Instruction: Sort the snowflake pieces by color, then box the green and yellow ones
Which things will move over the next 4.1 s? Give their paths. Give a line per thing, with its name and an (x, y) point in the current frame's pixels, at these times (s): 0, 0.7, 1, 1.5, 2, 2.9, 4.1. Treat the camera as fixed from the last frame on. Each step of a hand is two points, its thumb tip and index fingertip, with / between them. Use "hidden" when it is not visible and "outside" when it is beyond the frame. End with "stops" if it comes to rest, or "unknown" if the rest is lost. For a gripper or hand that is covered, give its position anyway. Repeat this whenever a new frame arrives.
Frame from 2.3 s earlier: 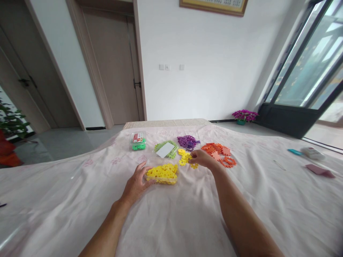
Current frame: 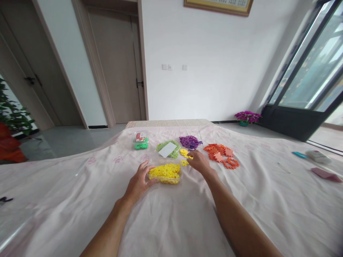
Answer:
handful of yellow snowflake pieces: (187, 160) (183, 162) (183, 159) (175, 158) hidden hidden hidden
small bunch of yellow snowflake pieces: (184, 152) (184, 152) (184, 152) (184, 152) (184, 152) (184, 152) (189, 157)
right hand: (190, 159)/(188, 156) (184, 162)/(183, 162) (185, 160)/(184, 161) (180, 153)/(176, 153) (186, 159)/(186, 150) (185, 155)/(183, 153) (187, 159)/(190, 155)

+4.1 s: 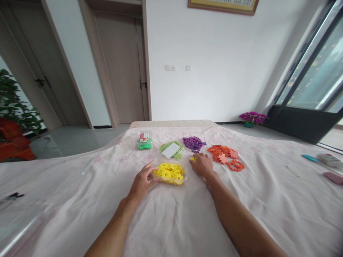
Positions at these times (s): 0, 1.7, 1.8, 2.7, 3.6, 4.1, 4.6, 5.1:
clear lid with red and white label: (171, 150) (171, 150) (172, 150) (168, 165) (169, 166) stops
left hand: (159, 176)/(157, 170) (159, 177)/(158, 168) (159, 176)/(158, 168) (155, 169)/(153, 160) (152, 169)/(153, 161) (151, 169)/(152, 164) (153, 170)/(155, 167) (153, 168)/(155, 165)
right hand: (191, 160)/(194, 156) (181, 152)/(179, 149) (183, 151)/(181, 147) (176, 156)/(170, 153) (179, 159)/(178, 165) (179, 155)/(181, 163) (178, 156)/(181, 162) (179, 160)/(181, 164)

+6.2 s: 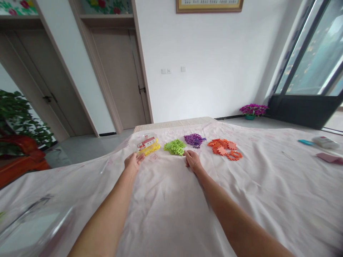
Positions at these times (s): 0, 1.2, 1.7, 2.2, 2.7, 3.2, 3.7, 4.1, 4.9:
clear box of yellow snowflake pieces: (150, 148) (147, 139) stops
clear lid with red and white label: (147, 142) (146, 134) stops
empty clear plastic box: hidden (93, 172) (97, 172) (122, 171) (142, 171) (155, 170) (164, 168) (165, 169) (168, 167)
plain clear plastic lid: hidden (93, 168) (96, 167) (122, 167) (142, 167) (155, 167) (164, 164) (165, 166) (166, 156)
left hand: (139, 153)/(138, 152) (115, 155)/(111, 155) (113, 159)/(112, 159) unknown
right hand: (185, 152)/(184, 156) (184, 156)/(184, 158) (184, 156)/(184, 158) (184, 156)/(184, 158) (184, 156)/(183, 158) (184, 152)/(183, 157) (185, 151)/(179, 154) (178, 155)/(177, 160) (180, 152)/(179, 159)

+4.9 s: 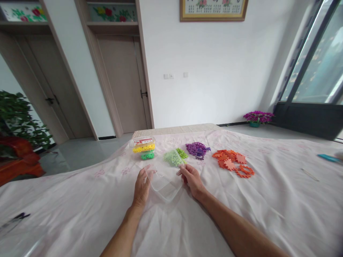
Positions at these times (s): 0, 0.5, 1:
empty clear plastic box: (166, 185) (164, 186) (160, 189)
plain clear plastic lid: (164, 170) (154, 164) (120, 169)
left hand: (151, 172)/(155, 172) (140, 170)/(143, 166) (117, 179)/(113, 173)
right hand: (181, 166)/(180, 173) (174, 176)/(173, 171) (175, 173)/(172, 179)

